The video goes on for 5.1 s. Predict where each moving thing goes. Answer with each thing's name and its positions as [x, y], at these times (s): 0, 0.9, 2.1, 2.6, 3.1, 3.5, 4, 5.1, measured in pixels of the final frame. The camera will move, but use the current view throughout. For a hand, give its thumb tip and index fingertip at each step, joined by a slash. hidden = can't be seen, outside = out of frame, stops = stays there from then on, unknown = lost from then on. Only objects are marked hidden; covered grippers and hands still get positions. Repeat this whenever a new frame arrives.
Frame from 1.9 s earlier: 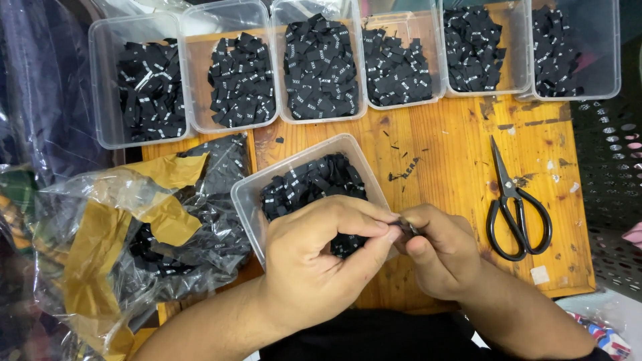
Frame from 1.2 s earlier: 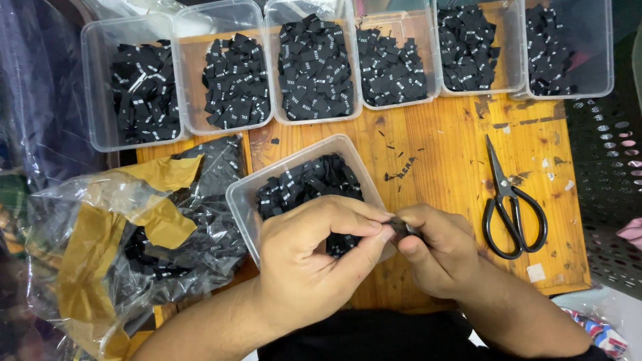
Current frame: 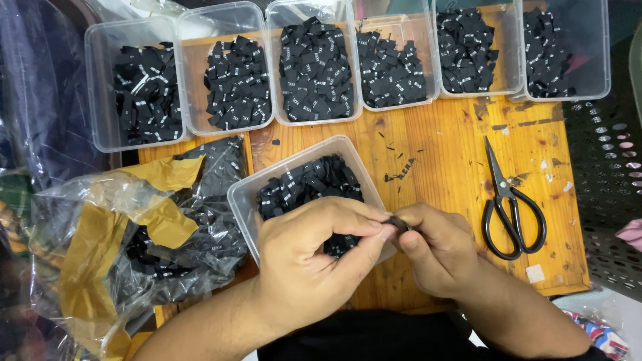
small black thread snips: [401, 226] [435, 204] [386, 115] [351, 197] [360, 181] [380, 174] [373, 182] [362, 224]
left hand: [389, 227]/[380, 230] [377, 227]/[375, 203] [283, 200]/[286, 204] [223, 200]/[262, 184] [245, 187]/[259, 181] [265, 229]/[266, 253] [309, 229]/[313, 242] [293, 228]/[298, 225]
right hand: [406, 240]/[390, 229] [408, 210]/[409, 218] [354, 120]/[352, 93] [374, 191]/[339, 183] [359, 172]/[340, 159] [373, 163]/[353, 153] [374, 175]/[347, 156] [330, 227]/[331, 223]

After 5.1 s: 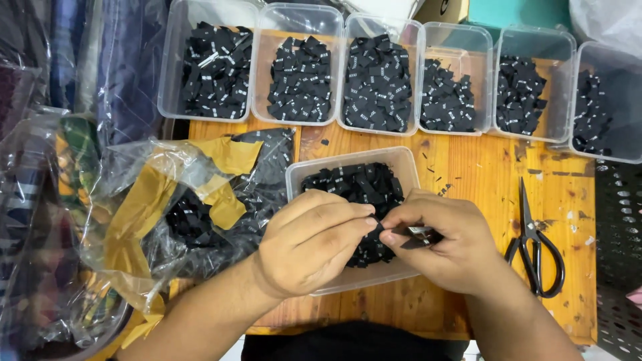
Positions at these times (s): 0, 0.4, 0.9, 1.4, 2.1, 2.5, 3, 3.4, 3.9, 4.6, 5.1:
small black thread snips: [418, 237] [414, 230] [453, 220] [444, 214] [409, 211] [400, 203] [396, 211] [396, 214] [396, 214] [421, 196] [396, 215]
small black fabric label: [376, 227] [382, 225] [409, 204] [393, 211] [378, 192] [382, 197] [385, 203] [387, 206] [386, 206] [385, 199] [386, 208]
left hand: [368, 225]/[373, 223] [373, 229]/[389, 221] [417, 221]/[422, 185] [387, 219]/[376, 219] [371, 201]/[364, 194] [377, 204]/[364, 190] [382, 208]/[368, 199] [382, 214]/[367, 202] [382, 214]/[367, 202] [380, 209]/[369, 195] [381, 216]/[371, 205]
right hand: [383, 233]/[386, 230] [382, 233]/[388, 227] [420, 214]/[414, 206] [414, 218]/[407, 202] [410, 225]/[385, 208] [412, 217]/[389, 215] [406, 222]/[394, 220] [404, 225]/[393, 220] [402, 225]/[390, 220] [427, 207]/[417, 223] [404, 228]/[393, 224]

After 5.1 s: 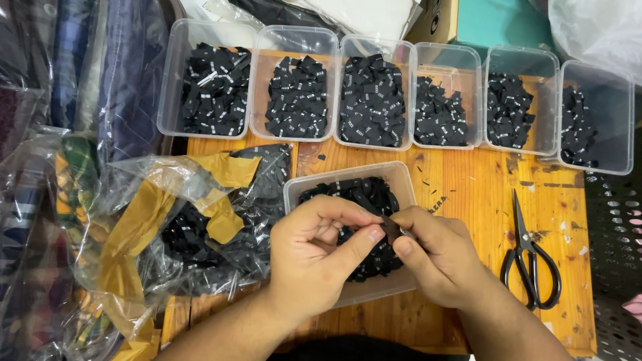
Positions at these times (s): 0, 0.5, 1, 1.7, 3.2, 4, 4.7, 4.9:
small black thread snips: [392, 229] [393, 230] [417, 210] [424, 221] [440, 204] [431, 210] [417, 228] [419, 229]
small black fabric label: [381, 223] [382, 222] [384, 219] [391, 226] [403, 227] [384, 241] [379, 235] [385, 237]
left hand: [377, 231]/[367, 220] [378, 231]/[369, 222] [374, 225]/[373, 210] [387, 231]/[385, 213] [387, 239]/[383, 218] [385, 231]/[386, 229] [384, 233]/[373, 245] [386, 232]/[381, 243]
right hand: [400, 241]/[389, 238] [399, 238]/[387, 237] [421, 227]/[399, 220] [396, 228]/[401, 230] [418, 219]/[419, 226] [409, 231]/[402, 228] [385, 241]/[387, 240] [388, 242]/[393, 242]

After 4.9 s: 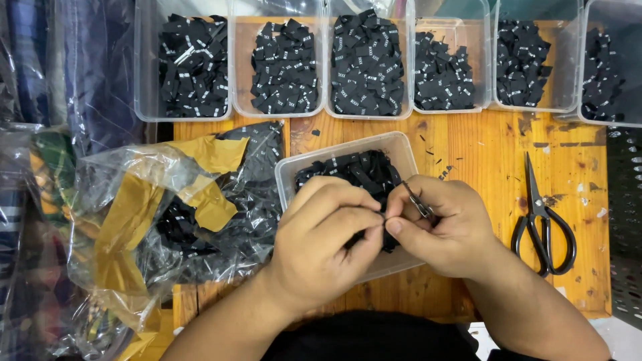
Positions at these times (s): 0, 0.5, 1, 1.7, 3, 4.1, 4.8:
small black thread snips: [420, 205] [410, 195] [391, 204] [392, 209] [427, 190] [580, 98] [572, 101]
small black fabric label: [383, 217] [354, 191] [353, 197] [367, 202] [382, 195] hidden hidden
left hand: [383, 213]/[378, 225] [346, 197]/[357, 179] [352, 202]/[353, 190] [355, 204]/[359, 195] [370, 206]/[376, 187] [362, 201]/[379, 193] [355, 198]/[373, 195]
right hand: [388, 221]/[393, 221] [422, 205]/[389, 201] [395, 224]/[379, 209] [387, 222]/[379, 201] [404, 206]/[396, 185] [557, 89]/[548, 102] [550, 89]/[543, 85]

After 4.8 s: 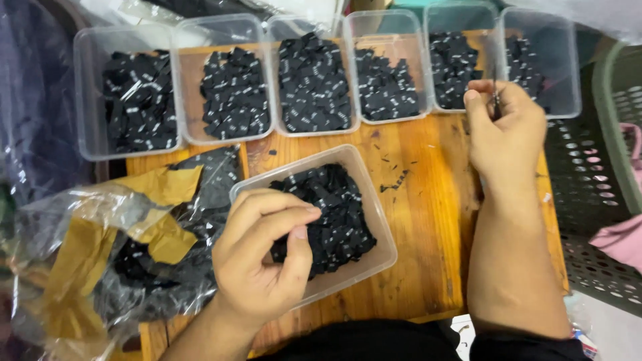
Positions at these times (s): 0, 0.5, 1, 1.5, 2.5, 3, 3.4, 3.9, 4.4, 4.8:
small black thread snips: [496, 102] [390, 181] [384, 185] [380, 200] [372, 206] [378, 212] [389, 196] [402, 176] [393, 184] [386, 199]
small black fabric label: hidden hidden hidden [324, 214] [317, 218] [317, 231] hidden hidden hidden hidden
left hand: [298, 219]/[315, 213] [292, 222]/[307, 217] [300, 217]/[298, 224] [312, 221]/[311, 229] [306, 222]/[308, 219] [307, 233]/[311, 227] [325, 225]/[326, 204] [350, 250]/[362, 248] [348, 230]/[353, 226] [330, 218]/[333, 181]
right hand: [476, 93]/[471, 90] [368, 189]/[379, 176] [362, 195]/[376, 188] [357, 213]/[348, 189] [356, 222]/[347, 201] [352, 232]/[342, 204] [361, 206]/[352, 184] [373, 181]/[368, 163] [367, 196]/[359, 176] [363, 216]/[352, 191]

